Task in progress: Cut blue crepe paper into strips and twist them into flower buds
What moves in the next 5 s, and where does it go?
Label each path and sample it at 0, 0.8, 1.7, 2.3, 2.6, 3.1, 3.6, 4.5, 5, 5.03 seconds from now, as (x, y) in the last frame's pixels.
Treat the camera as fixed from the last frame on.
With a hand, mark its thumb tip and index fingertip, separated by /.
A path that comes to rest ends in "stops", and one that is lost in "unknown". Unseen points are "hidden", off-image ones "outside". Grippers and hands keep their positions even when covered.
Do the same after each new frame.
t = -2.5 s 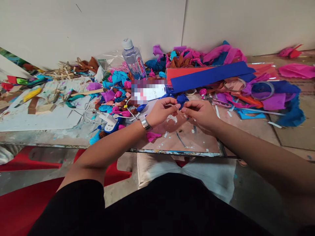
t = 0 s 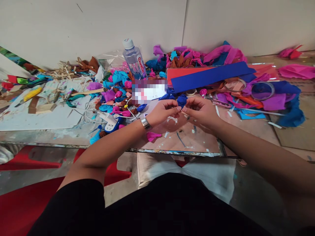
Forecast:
blue crepe paper flower bud: (182, 101) (184, 106) (188, 107) (187, 108) (186, 108) (185, 102) (184, 98) (185, 100) (176, 94) (175, 94)
left hand: (185, 109)/(178, 111) (188, 115)/(180, 119) (181, 110)/(182, 108) (181, 112)/(184, 107) (180, 112)/(184, 106) (180, 106)/(183, 109) (179, 105)/(179, 112) (181, 111)/(179, 115) (188, 131)/(183, 129) (188, 133)/(184, 131)
right hand: (180, 110)/(184, 106) (180, 114)/(180, 105) (180, 111)/(182, 106) (179, 112)/(180, 107) (179, 112)/(180, 107) (175, 110)/(178, 103) (175, 106)/(177, 103) (179, 107)/(180, 102) (173, 102)/(179, 94) (172, 102)/(178, 95)

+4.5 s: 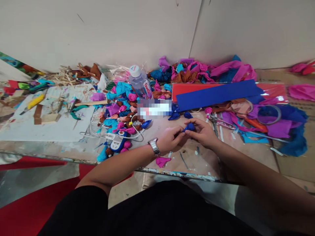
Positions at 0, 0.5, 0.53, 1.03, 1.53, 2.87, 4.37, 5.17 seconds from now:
blue crepe paper flower bud: (190, 128) (182, 119) (181, 120) stops
long blue crepe paper sheet: (218, 95) (218, 95) (218, 95) (218, 95) (218, 95) (279, 134) (183, 144) (183, 140)
left hand: (185, 134)/(183, 136) (192, 159)/(187, 154) (192, 161)/(188, 155) (192, 160)/(185, 153) (192, 159)/(184, 153) (152, 136)/(160, 136) (196, 133)/(198, 135) (191, 145)/(193, 127)
right hand: (184, 132)/(184, 124) (178, 125)/(184, 115) (177, 125)/(183, 115) (179, 124)/(178, 116) (198, 112)/(193, 112) (246, 148)/(233, 119) (169, 201)/(170, 190) (191, 145)/(192, 145)

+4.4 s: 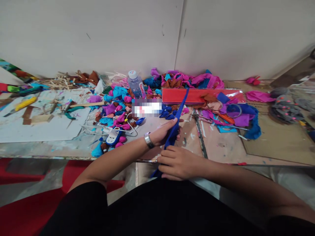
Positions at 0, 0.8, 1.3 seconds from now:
left hand: (180, 119)/(183, 124) (178, 132)/(179, 120) (181, 138)/(179, 121)
right hand: (161, 177)/(162, 169) (178, 132)/(180, 134) (178, 127)/(179, 130)

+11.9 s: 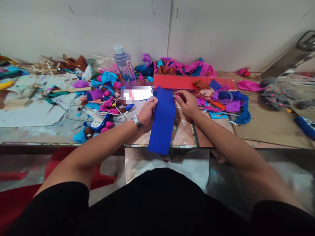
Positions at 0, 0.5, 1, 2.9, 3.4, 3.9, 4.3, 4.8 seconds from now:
long blue crepe paper sheet: (163, 121) (161, 121) (162, 122) (168, 110) (166, 109) (176, 106) (173, 108) (169, 104)
right hand: (177, 94)/(175, 93) (168, 103)/(166, 98) (170, 101)/(171, 108) (177, 103)/(171, 105) (174, 95)/(172, 101) (180, 91)/(182, 96) (166, 107)/(172, 107) (180, 91)/(179, 97)

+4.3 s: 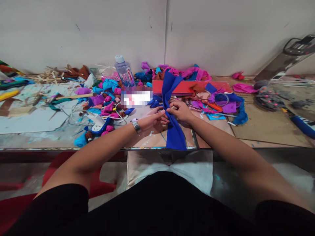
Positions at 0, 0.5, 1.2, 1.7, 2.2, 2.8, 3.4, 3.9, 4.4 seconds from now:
long blue crepe paper sheet: (171, 111) (167, 108) (170, 108) (170, 103) (167, 103) (165, 101) (165, 93) (164, 92) (165, 86)
pink thread snips: hidden hidden (192, 105) (191, 96) (179, 104) (177, 138) (170, 121) (175, 105) (187, 102)
left hand: (166, 111)/(165, 109) (164, 111)/(162, 106) (159, 115)/(163, 105) (161, 113)/(159, 101) (161, 111)/(162, 104) (163, 112)/(163, 100) (163, 108)/(162, 98) (166, 109)/(163, 99) (165, 105)/(166, 95)
right hand: (164, 110)/(170, 110) (177, 96)/(177, 101) (194, 110)/(191, 108) (186, 101)/(187, 96) (175, 103)/(176, 99) (176, 137)/(171, 136) (167, 120)/(166, 119) (171, 102)/(172, 102) (190, 97)/(182, 105)

